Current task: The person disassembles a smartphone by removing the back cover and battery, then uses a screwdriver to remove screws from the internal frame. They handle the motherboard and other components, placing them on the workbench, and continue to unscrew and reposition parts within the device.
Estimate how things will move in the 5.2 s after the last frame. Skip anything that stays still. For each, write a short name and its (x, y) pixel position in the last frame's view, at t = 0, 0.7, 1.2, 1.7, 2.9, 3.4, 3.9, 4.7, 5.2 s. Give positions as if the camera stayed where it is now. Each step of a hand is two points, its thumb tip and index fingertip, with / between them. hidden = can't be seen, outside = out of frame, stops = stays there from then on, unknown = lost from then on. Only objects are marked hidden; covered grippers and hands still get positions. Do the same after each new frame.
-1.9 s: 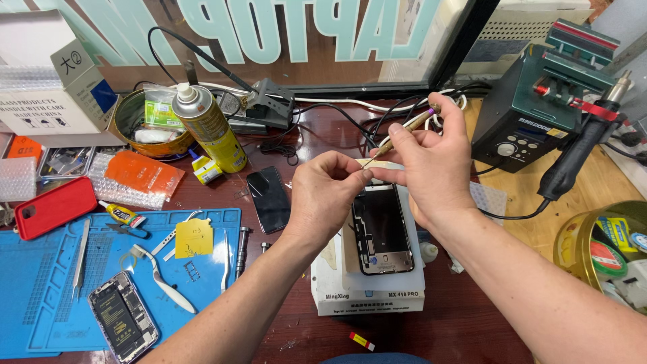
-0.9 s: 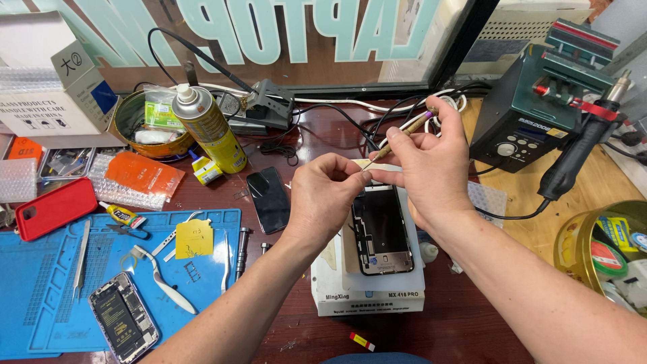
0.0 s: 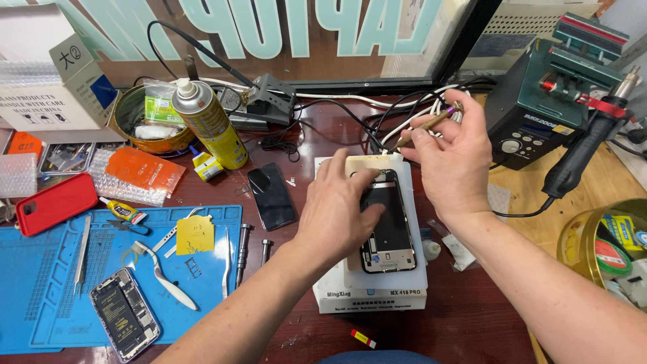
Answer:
brass precision screwdriver: (425, 126) (399, 140) (396, 141) (396, 142) (385, 145) (372, 150) stops
left hand: (380, 210)/(372, 174) (390, 219)/(375, 175) stops
right hand: (417, 129)/(444, 93) (393, 146)/(418, 97) (387, 150)/(409, 101) (388, 151)/(409, 102) (380, 138)/(382, 124) (366, 142)/(362, 115) (368, 144)/(365, 128) (372, 153)/(367, 134) (374, 152)/(371, 135)

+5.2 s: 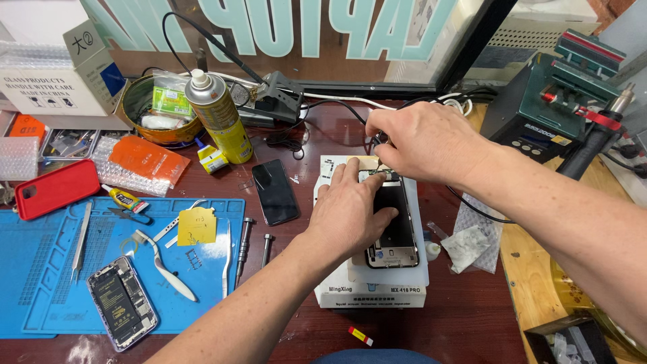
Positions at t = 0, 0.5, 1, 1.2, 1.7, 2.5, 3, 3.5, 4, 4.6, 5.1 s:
brass precision screwdriver: (380, 150) (452, 139) (319, 171) (289, 233) (294, 267) stops
phone screen assembly with flex cables: (388, 218) (388, 218) (388, 218) (388, 218) (383, 213) (392, 201) (407, 177) (284, 164) (117, 208) (96, 200) (120, 204)
left hand: (392, 218)/(381, 177) (371, 182)/(355, 163) (313, 165)/(317, 178) (290, 226)/(291, 234) (304, 217)/(298, 225) (350, 221)/(338, 194) (378, 219)/(391, 200) (242, 189)/(263, 199) (45, 259)/(44, 256) (1, 300)/outside outside
right hand: (383, 150)/(380, 133) (466, 135)/(458, 137) (384, 183)/(380, 168) (422, 182)/(418, 171) (406, 215)/(414, 199) (410, 205)/(408, 200) (431, 178)/(425, 169) (303, 174)/(298, 160) (123, 215)/(126, 204) (100, 202)/(105, 197) (124, 207)/(132, 199)

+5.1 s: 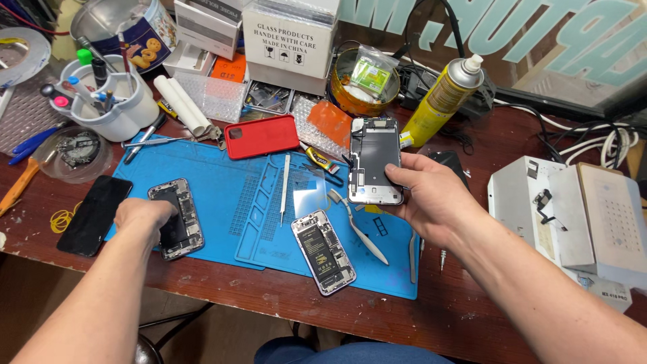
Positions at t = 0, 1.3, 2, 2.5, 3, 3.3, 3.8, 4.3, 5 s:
phone screen assembly with flex cables: (375, 161) (392, 155) (494, 183) outside outside outside outside outside outside
opened purple iPhone body: (176, 218) (188, 189) (320, 143) (550, 197) (576, 211) (585, 218) (577, 225) stops
left hand: (178, 214)/(156, 220) (180, 182)/(188, 181) (325, 115)/(377, 131) (541, 189)/(548, 189) (568, 214)/(562, 215) (592, 220)/(574, 216) (598, 225)/(588, 236) (645, 163)/(642, 161) (604, 173)/(605, 175)
right hand: (391, 165)/(380, 159) (406, 160)/(394, 154) (503, 190)/(490, 179) outside outside outside outside outside outside

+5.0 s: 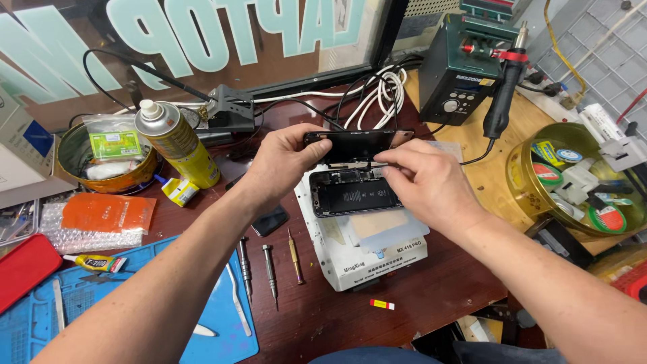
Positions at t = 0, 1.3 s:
left hand: (329, 144)/(335, 143) (335, 156)/(342, 151)
right hand: (386, 172)/(382, 161) (376, 189)/(366, 172)

